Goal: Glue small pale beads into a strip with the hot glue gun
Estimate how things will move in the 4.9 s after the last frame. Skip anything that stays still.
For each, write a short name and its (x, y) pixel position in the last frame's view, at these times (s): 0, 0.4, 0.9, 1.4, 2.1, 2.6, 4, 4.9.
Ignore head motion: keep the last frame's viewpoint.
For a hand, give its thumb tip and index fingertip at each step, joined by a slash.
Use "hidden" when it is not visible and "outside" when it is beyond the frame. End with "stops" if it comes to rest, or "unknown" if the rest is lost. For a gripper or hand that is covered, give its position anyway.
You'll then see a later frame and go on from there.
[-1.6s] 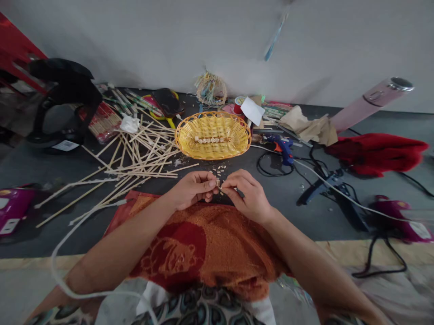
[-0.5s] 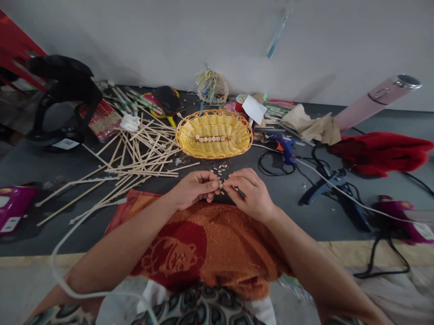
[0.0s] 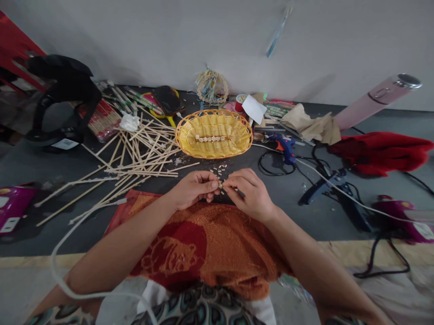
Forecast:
blue hot glue gun: (285, 145) (285, 145) (285, 145) (285, 145) (285, 145) (287, 143) (255, 164) (252, 168)
small glued pale bead cluster: (220, 185) (221, 185) (221, 189) (221, 187) (221, 188) (221, 187) (205, 168) (207, 169)
left hand: (219, 184)/(217, 187) (219, 184)/(217, 188) (220, 187)/(218, 192) (221, 185)/(219, 190) (219, 188)/(216, 190) (219, 187)/(216, 189) (204, 170)/(204, 172) (204, 171)/(206, 171)
right hand: (227, 187)/(223, 187) (229, 186)/(224, 186) (228, 191)/(220, 184) (226, 192)/(221, 188) (274, 153)/(273, 144) (283, 151)/(290, 144) (259, 183)/(247, 180) (257, 185)/(247, 188)

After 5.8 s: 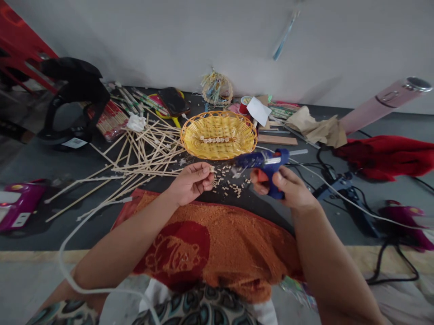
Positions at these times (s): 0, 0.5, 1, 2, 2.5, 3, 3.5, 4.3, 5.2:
blue hot glue gun: (266, 163) (293, 143) (292, 144) stops
small glued pale bead cluster: (212, 169) (215, 173) (216, 175) (217, 176) (218, 179) (221, 181) (224, 184) stops
single small pale bead: hidden hidden hidden hidden (238, 175) (239, 176) (226, 184) (226, 184) hidden
left hand: (210, 171)/(211, 172) (213, 174)/(213, 176) (214, 175)/(215, 178) (214, 177)/(216, 178) (216, 179)/(217, 181) (219, 181)/(219, 183) (222, 183)/(222, 185) (222, 185)/(222, 186) (223, 185)/(226, 185)
right hand: (277, 174)/(258, 174) (290, 149)/(285, 146) unknown

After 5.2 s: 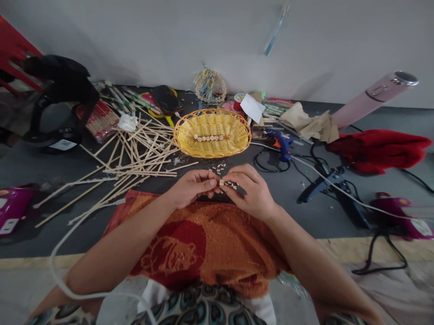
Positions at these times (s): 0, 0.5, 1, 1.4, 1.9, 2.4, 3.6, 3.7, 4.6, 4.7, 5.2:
small glued pale bead cluster: (220, 183) (219, 185) (220, 185) (220, 185) (220, 186) (218, 187) (212, 184) (211, 184) (220, 186) stops
left hand: (217, 183)/(220, 183) (219, 185)/(220, 192) (219, 186)/(222, 192) (220, 186)/(222, 193) (219, 186)/(220, 193) (218, 185)/(221, 188) (211, 173)/(213, 177) (212, 174)/(213, 177) (218, 186)/(221, 189) stops
right hand: (225, 186)/(222, 181) (223, 189)/(220, 184) (223, 191)/(219, 185) (222, 190)/(220, 185) (222, 190)/(219, 185) (224, 188)/(217, 183) (219, 194)/(214, 192) (220, 192)/(216, 190) (223, 189)/(216, 180) stops

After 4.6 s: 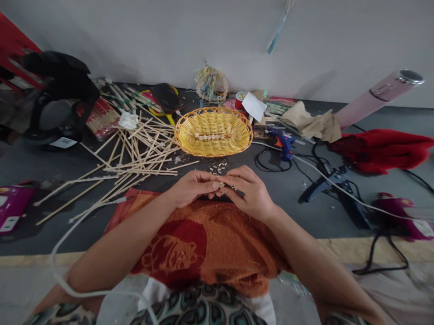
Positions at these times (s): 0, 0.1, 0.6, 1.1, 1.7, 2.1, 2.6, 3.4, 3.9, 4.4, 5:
right hand: (225, 188)/(218, 179) (225, 188)/(218, 180) (225, 187)/(217, 178) (225, 188)/(219, 183) (230, 185)/(223, 182) (230, 186)/(223, 186) (229, 188)/(226, 189) (225, 190)/(219, 181) stops

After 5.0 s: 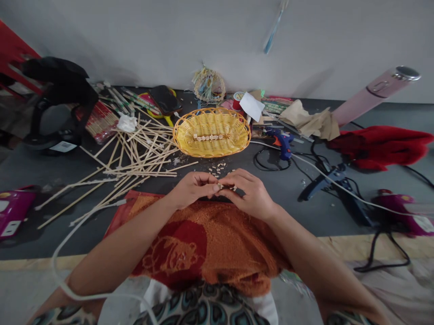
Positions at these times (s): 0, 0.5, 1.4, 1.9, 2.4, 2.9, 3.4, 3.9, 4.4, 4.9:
right hand: (222, 190)/(219, 184) (224, 190)/(218, 182) (223, 190)/(218, 182) (237, 178)/(234, 180) (222, 192)/(215, 184) (221, 193)/(220, 186) (222, 191)/(219, 189) (225, 191)/(219, 184) stops

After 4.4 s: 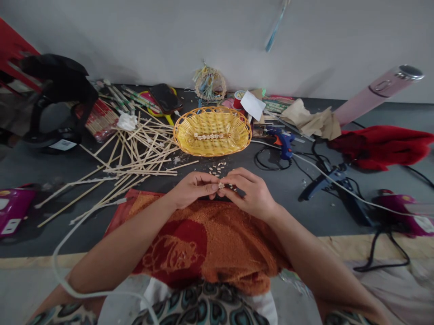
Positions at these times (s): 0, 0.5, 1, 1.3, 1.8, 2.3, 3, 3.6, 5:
right hand: (225, 189)/(220, 183) (225, 188)/(218, 182) (225, 188)/(218, 186) (225, 187)/(218, 184) (226, 187)/(219, 180) (227, 188)/(220, 181) (226, 188)/(221, 184) (226, 189)/(222, 182) (240, 174)/(239, 181)

